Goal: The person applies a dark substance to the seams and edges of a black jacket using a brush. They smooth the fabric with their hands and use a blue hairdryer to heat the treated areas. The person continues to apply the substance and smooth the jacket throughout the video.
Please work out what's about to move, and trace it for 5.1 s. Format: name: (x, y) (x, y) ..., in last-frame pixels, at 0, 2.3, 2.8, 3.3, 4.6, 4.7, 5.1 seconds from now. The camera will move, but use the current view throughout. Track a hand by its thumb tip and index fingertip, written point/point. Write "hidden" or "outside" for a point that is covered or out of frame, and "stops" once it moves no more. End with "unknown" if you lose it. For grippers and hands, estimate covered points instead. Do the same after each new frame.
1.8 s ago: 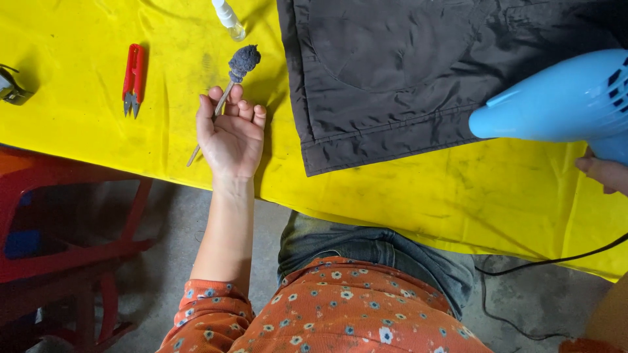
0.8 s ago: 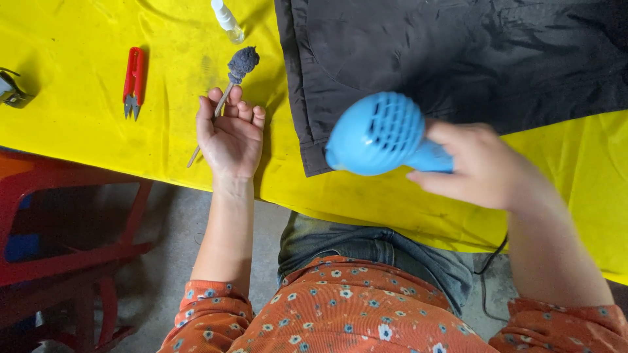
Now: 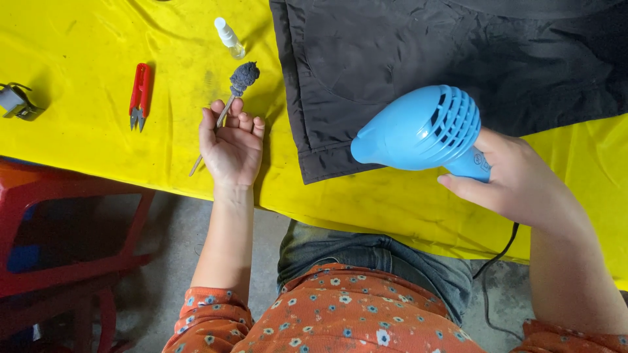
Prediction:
wooden stick brush with dark cloth tip: (227, 109) (256, 107) (339, 155) (353, 149) (348, 163) (311, 137) (327, 141)
left hand: (206, 110)/(220, 110) (248, 109)/(257, 93) (348, 153)/(353, 143) (347, 140)/(352, 125) (345, 154)/(350, 135) (318, 137)/(324, 122) (339, 142)/(344, 129)

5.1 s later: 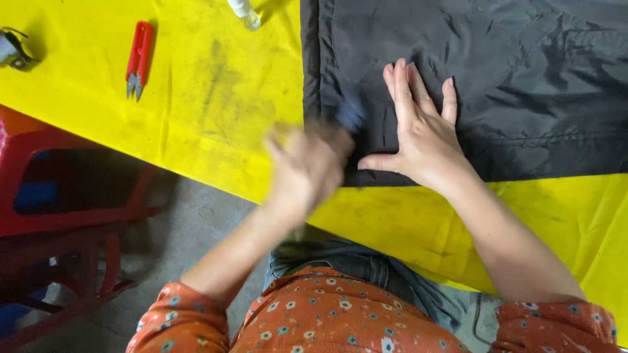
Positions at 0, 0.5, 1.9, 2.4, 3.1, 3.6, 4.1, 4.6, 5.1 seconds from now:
wooden stick brush with dark cloth tip: (329, 157) (310, 140) (302, 161) (300, 161) (293, 160) (240, 148) (291, 147) (274, 155) (293, 175)
left hand: (342, 160)/(351, 146) (321, 155)/(328, 139) (315, 180)/(315, 166) (311, 178)/(313, 166) (292, 181)/(298, 162) (202, 157)/(234, 151) (289, 145)/(304, 149) (269, 151)/(286, 157) (303, 177)/(308, 176)
right hand: (369, 166)/(399, 66) (361, 168)/(402, 68) (361, 117)/(397, 45) (364, 101)/(397, 29) (333, 150)/(334, 86) (348, 151)/(348, 85) stops

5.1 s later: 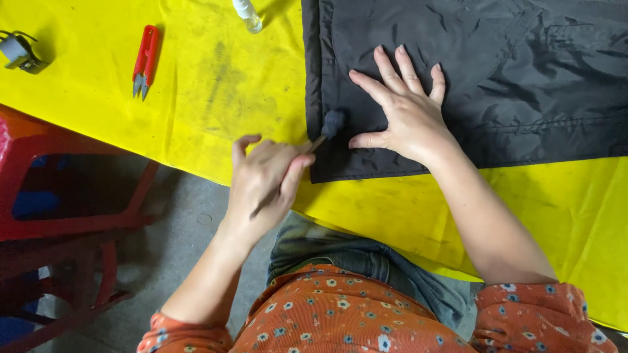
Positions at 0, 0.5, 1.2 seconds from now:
wooden stick brush with dark cloth tip: (302, 157) (335, 174) (317, 120)
left hand: (313, 158)/(316, 159) (356, 180)/(345, 179) (329, 133)/(341, 128)

